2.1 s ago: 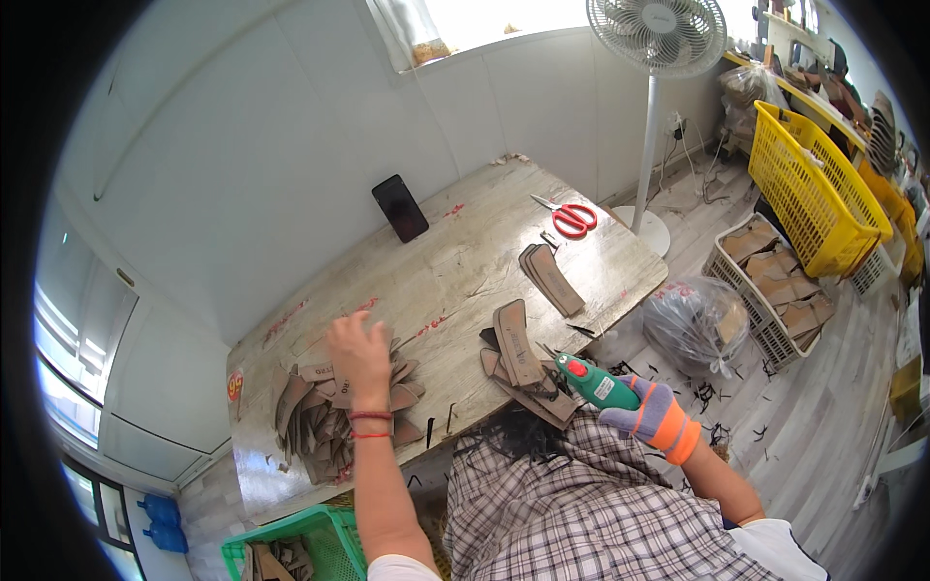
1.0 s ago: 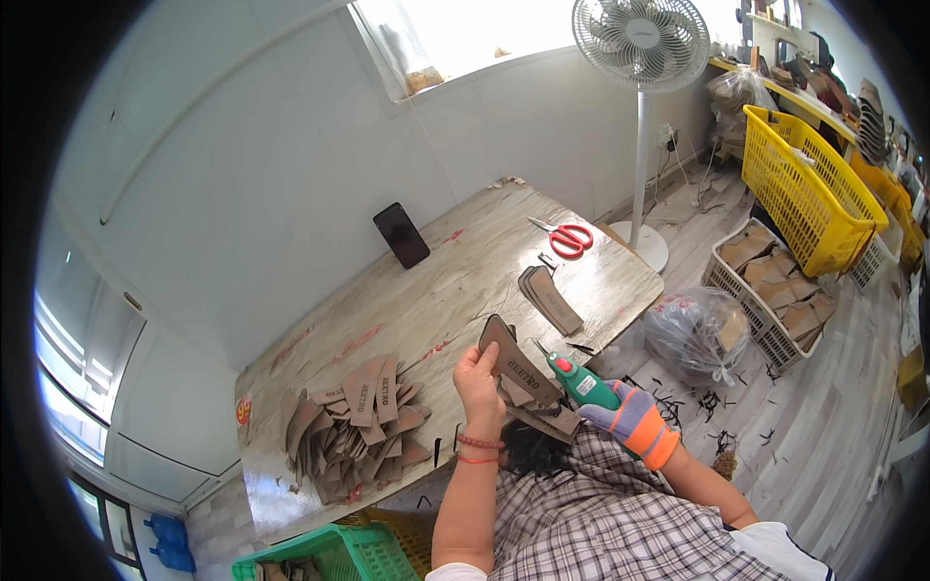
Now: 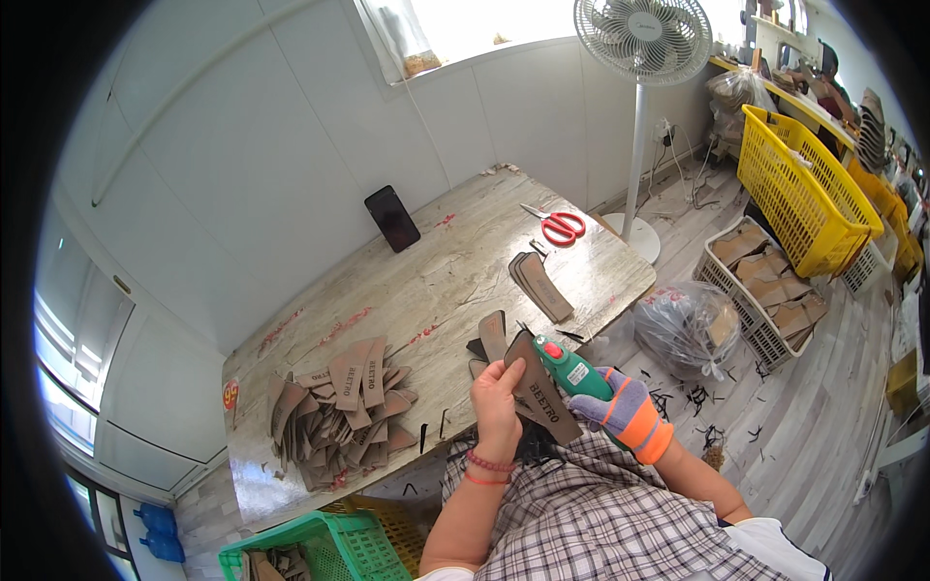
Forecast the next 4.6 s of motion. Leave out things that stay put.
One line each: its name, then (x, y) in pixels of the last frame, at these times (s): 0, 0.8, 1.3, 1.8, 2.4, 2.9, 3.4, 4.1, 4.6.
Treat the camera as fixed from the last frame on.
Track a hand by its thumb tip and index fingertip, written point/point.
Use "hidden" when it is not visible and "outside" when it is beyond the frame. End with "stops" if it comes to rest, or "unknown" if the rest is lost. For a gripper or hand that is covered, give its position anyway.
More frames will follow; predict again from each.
green electric cutter: (575, 372) (577, 382) (578, 395) (577, 398) (573, 399) (570, 392) (569, 403) (568, 394) (584, 388)
brown printed fabric piece: (539, 389) (495, 380) (481, 378) (485, 380) (500, 386) (456, 351) (460, 366) (451, 369) (324, 369)
left hand: (519, 360)/(521, 361) (497, 361)/(497, 359) (490, 372)/(488, 372) (491, 379)/(489, 377) (517, 394)/(517, 386) (449, 384)/(449, 383) (496, 375)/(491, 371) (473, 376)/(465, 369) (481, 333)/(466, 331)
right hand: (573, 403)/(580, 384) (578, 416)/(585, 387) (587, 429)/(591, 391) (586, 434)/(589, 394) (582, 433)/(586, 396) (572, 425)/(582, 401) (574, 434)/(583, 411) (571, 426)/(578, 402) (586, 416)/(592, 402)

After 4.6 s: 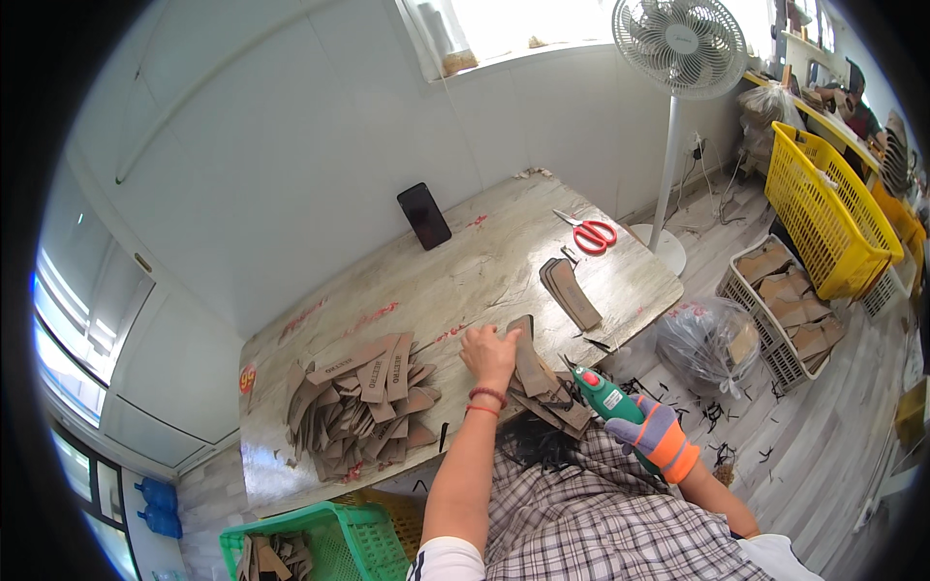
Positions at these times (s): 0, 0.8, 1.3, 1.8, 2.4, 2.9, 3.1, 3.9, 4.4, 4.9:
green electric cutter: (607, 398) (596, 384) (604, 378) (609, 385) (606, 402) (600, 406) (593, 407) (613, 401) (606, 396) (608, 391)
brown printed fabric piece: (526, 357) (556, 362) (579, 383) (544, 384) (529, 380) (531, 391) (530, 396) (383, 385) stops
brown printed fabric piece: hidden hidden hidden hidden hidden (537, 368) (537, 368) (542, 373) (551, 369) (564, 372)
left hand: (507, 336)/(492, 333) (523, 338)/(524, 339) (549, 358)/(552, 359) (532, 358)/(535, 358) (525, 373)/(523, 371) (535, 387)/(532, 387) (536, 393)/(534, 394) (534, 382)/(521, 356) (530, 352)/(529, 352) (552, 365)/(553, 366)
right hand: (608, 426)/(614, 412) (595, 413)/(603, 397) (602, 407)/(609, 389) (606, 417)/(616, 395) (611, 432)/(619, 399) (607, 440)/(614, 407) (600, 439)/(608, 405) (614, 429)/(622, 414) (604, 425)/(614, 410) (605, 422)/(613, 403)

